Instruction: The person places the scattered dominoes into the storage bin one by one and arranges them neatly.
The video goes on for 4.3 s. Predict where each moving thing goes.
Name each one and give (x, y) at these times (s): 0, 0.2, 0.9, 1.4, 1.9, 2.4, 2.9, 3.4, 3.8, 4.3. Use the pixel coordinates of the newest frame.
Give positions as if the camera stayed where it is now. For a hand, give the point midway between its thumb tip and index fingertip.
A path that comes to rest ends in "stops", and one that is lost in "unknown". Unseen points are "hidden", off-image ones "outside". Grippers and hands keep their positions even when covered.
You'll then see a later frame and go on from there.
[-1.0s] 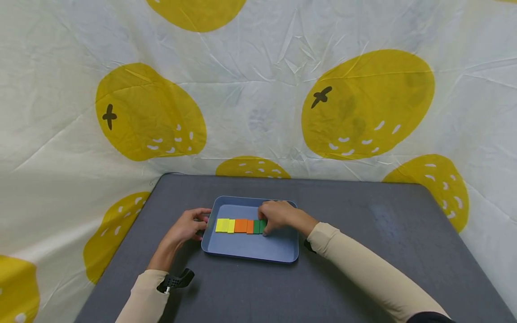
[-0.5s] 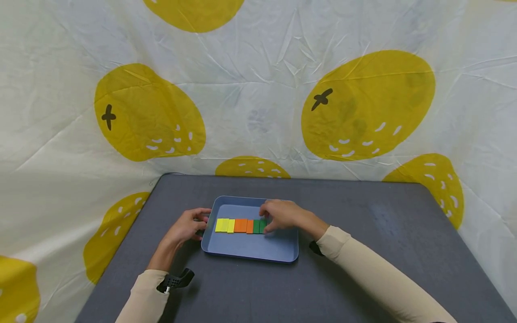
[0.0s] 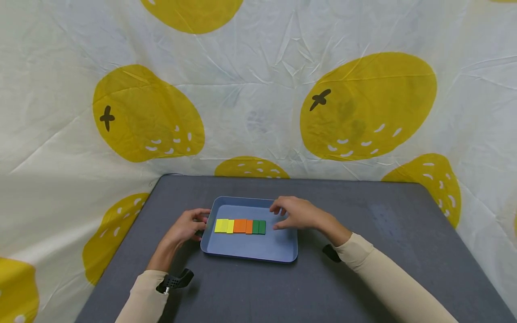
right hand: (277, 223) (282, 222) (303, 227) (317, 233) (331, 240) (344, 245) (351, 250) (350, 252) (354, 255) (358, 256)

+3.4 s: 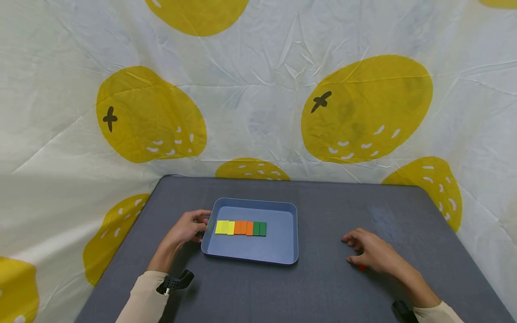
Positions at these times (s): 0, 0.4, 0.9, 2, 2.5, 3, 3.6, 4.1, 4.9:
red domino: (362, 267) (363, 263) (364, 258) (357, 251) (349, 248) (337, 240) (321, 231) (305, 225) (289, 224)
right hand: (351, 254) (354, 257) (358, 258) (361, 256) (353, 250) (341, 243) (325, 235) (309, 228) (292, 227)

